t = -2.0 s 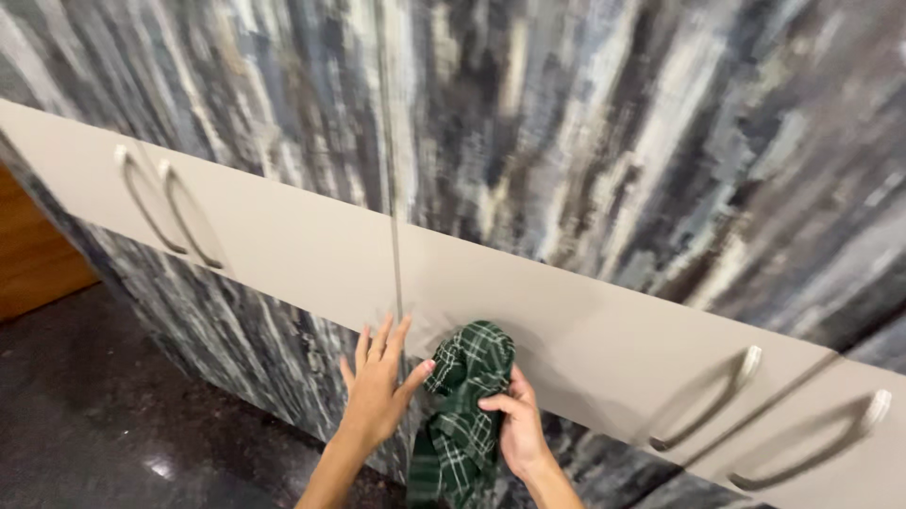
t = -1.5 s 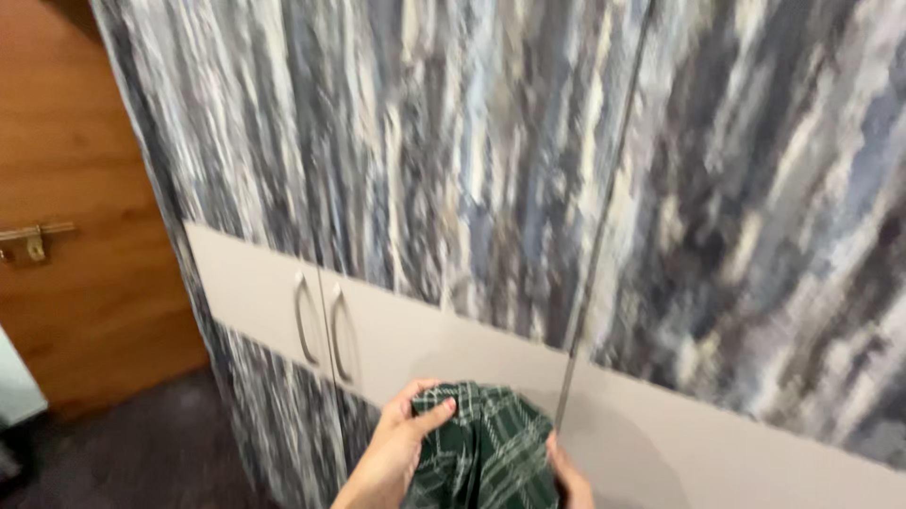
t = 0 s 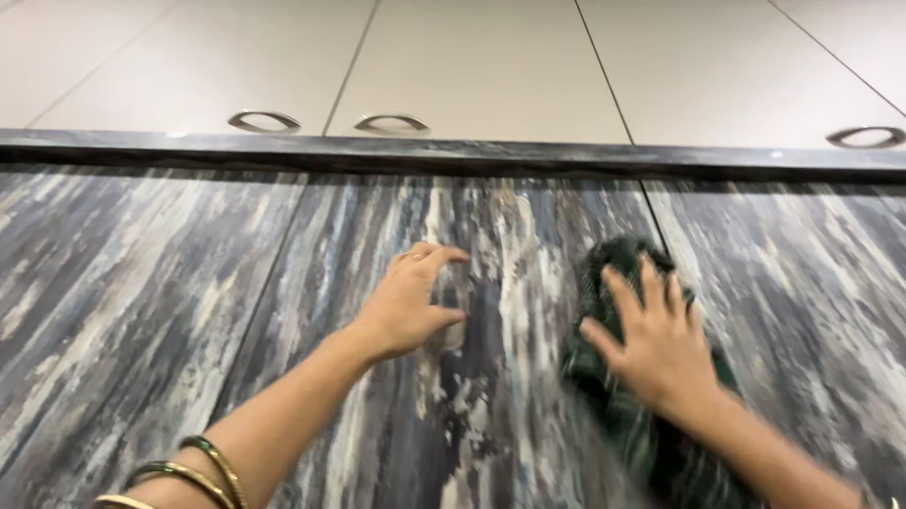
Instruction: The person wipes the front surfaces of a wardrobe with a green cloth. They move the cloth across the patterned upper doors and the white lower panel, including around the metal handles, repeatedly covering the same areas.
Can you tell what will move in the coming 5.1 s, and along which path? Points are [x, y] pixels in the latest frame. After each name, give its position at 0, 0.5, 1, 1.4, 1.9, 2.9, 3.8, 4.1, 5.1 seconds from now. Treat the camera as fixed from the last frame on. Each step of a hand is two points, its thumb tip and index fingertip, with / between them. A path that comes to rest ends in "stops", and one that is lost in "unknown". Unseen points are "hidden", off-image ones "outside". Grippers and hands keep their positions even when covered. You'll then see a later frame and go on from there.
green plaid cloth: [648, 370] [599, 250] [405, 237] [368, 229] [387, 247] [518, 258] [638, 296] [536, 304] [366, 273]
left hand: [456, 318]/[461, 257] [325, 362]/[316, 266] [329, 357]/[254, 252] [327, 354]/[235, 251] [333, 354]/[251, 253] [507, 367]/[434, 249] [476, 392]/[435, 264] [378, 374]/[317, 265] [277, 414]/[212, 282]
right hand: [585, 329]/[612, 269] [538, 205]/[588, 169] [333, 222]/[371, 168] [305, 219]/[322, 177] [336, 209]/[370, 175] [470, 241]/[476, 198] [592, 247]/[621, 215] [491, 291]/[484, 244] [310, 263]/[314, 222]

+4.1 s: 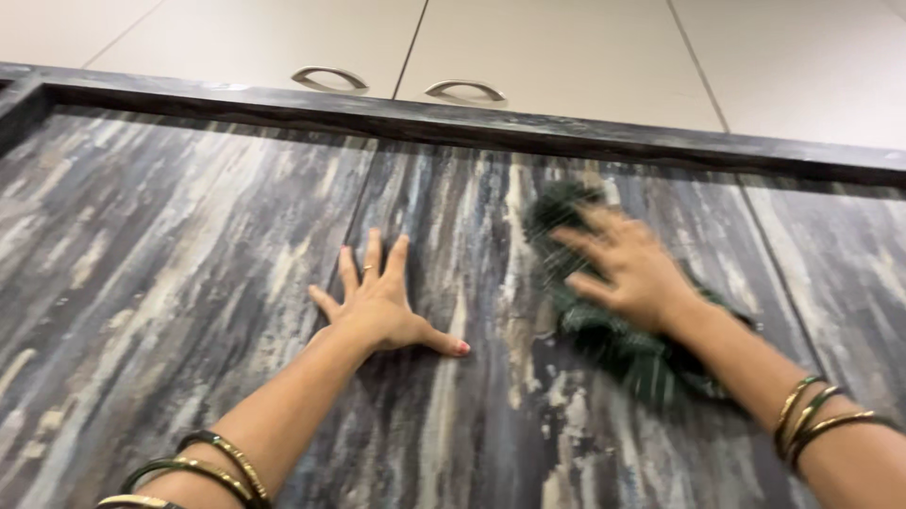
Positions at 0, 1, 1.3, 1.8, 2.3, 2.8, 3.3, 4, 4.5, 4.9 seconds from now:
green plaid cloth: [623, 297] [442, 249] [400, 324] [451, 325] [574, 304] [705, 322] [694, 383] [851, 451] [656, 459] [555, 358]
left hand: [462, 357]/[395, 237] [361, 390]/[290, 246] [357, 392]/[274, 243] [346, 402]/[274, 248] [347, 403]/[282, 250] [340, 407]/[298, 262] outside/[545, 319] outside/[556, 348] outside/[404, 343] outside/[222, 360]
right hand: [574, 280]/[567, 230] [385, 235]/[388, 191] [353, 315]/[332, 265] [411, 311]/[398, 263] [534, 246]/[557, 207] [644, 255]/[668, 214] [632, 378]/[605, 320] [774, 430]/[730, 359] [596, 492]/[542, 433] [489, 325]/[504, 264]

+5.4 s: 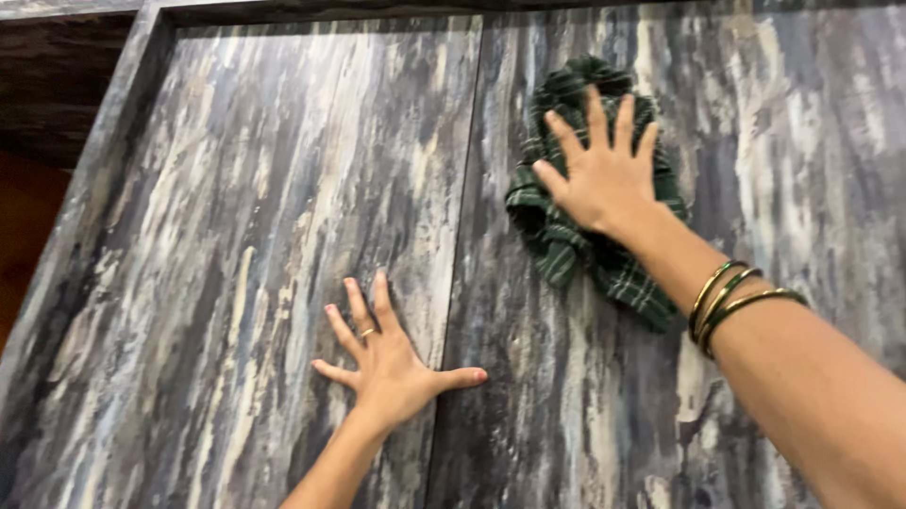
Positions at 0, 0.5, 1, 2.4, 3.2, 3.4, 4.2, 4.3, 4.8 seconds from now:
green plaid cloth: [595, 191] [550, 242] [615, 376] outside outside outside outside [905, 481] outside
left hand: [481, 377]/[373, 278] [444, 440]/[364, 296] [444, 440]/[367, 297] outside/[738, 316] outside/[760, 340] outside/[747, 409] outside/[513, 398] outside/[497, 401] outside/[477, 425]
right hand: [537, 164]/[551, 111] [482, 244]/[478, 185] [545, 381]/[531, 315] outside outside outside outside/[802, 462] [818, 443]/[841, 370] outside/[628, 459]

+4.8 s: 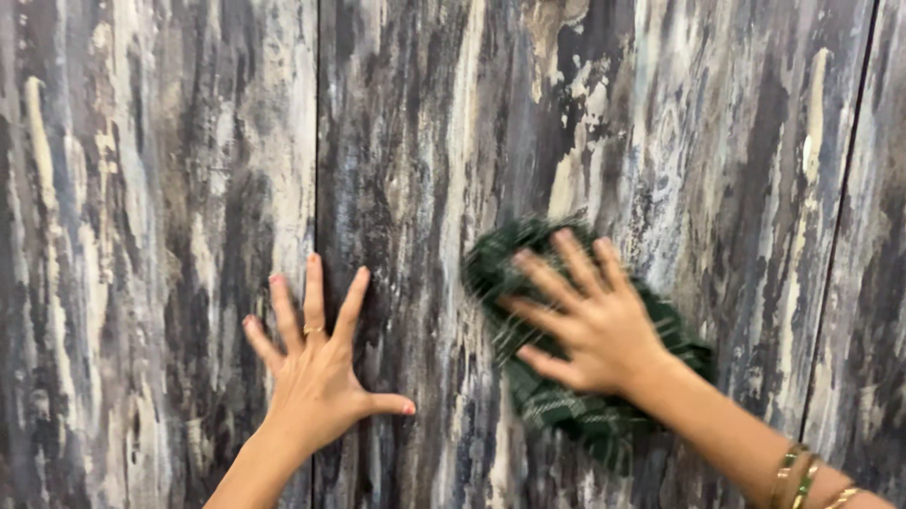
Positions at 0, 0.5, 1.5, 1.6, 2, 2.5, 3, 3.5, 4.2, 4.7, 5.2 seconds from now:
green plaid cloth: [578, 339] [486, 346] [441, 213] [430, 231] [443, 388] [501, 366] [544, 422] [749, 475] outside [619, 434] [608, 444]
left hand: [415, 410]/[361, 269] [395, 425]/[298, 303] [373, 458]/[255, 363] [371, 461]/[250, 364] [350, 486]/[239, 376] [424, 432]/[393, 336] [554, 458]/[543, 362] outside/[555, 431] outside/[557, 437] outside/[509, 448] outside/[282, 506]
right hand: [516, 348]/[502, 284] [428, 363]/[407, 307] [379, 221]/[354, 161] [380, 236]/[358, 177] [394, 399]/[353, 369] [458, 367]/[444, 305] [493, 427]/[476, 369] [717, 459]/[738, 409] [699, 491]/[721, 439] [574, 423]/[589, 373] [561, 432]/[571, 382]

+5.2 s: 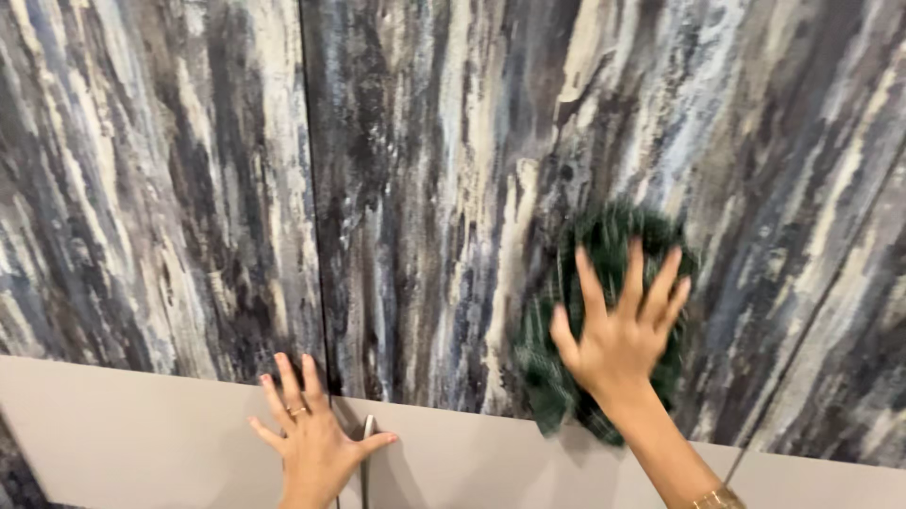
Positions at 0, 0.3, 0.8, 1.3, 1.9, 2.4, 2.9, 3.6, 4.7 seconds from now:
green plaid cloth: [606, 320] [456, 357] [437, 295] [432, 358] [406, 367] [357, 508] outside outside [443, 437]
left hand: [399, 434]/[302, 354] [394, 442]/[305, 358] [392, 448]/[311, 361] [365, 475]/[297, 373] [343, 471]/[290, 376] [287, 475]/[292, 383] [289, 476]/[304, 390] [312, 476]/[300, 387] [323, 467]/[297, 387]
right hand: [561, 307]/[577, 260] [410, 372]/[402, 337] [401, 311]/[390, 271] [396, 379]/[376, 351] [378, 394]/[370, 345] outside/[327, 479] outside outside [401, 469]/[415, 432]

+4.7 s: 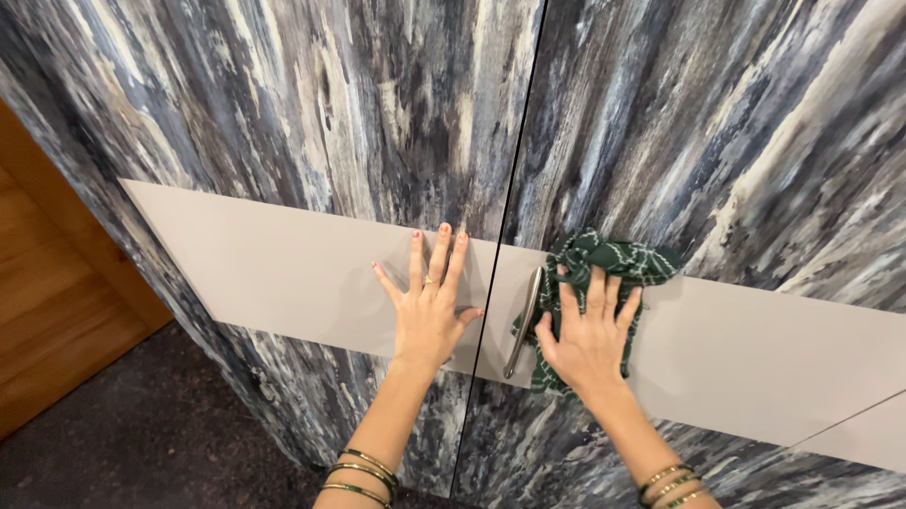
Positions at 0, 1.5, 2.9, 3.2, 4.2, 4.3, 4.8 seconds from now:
green plaid cloth: [597, 297] [555, 316] [850, 359] [785, 339] [835, 340] [754, 354] [786, 334]
left hand: [480, 315]/[460, 236] [474, 317]/[463, 237] [475, 323]/[460, 237] [581, 323]/[619, 258] [642, 363]/[687, 299] [635, 367]/[683, 303] [515, 390]/[529, 314]
right hand: [548, 323]/[564, 290] [534, 349]/[521, 332] [817, 334]/outside [734, 343]/[780, 296] [776, 350]/[789, 311] [708, 377]/[712, 340] [727, 347]/[743, 317]

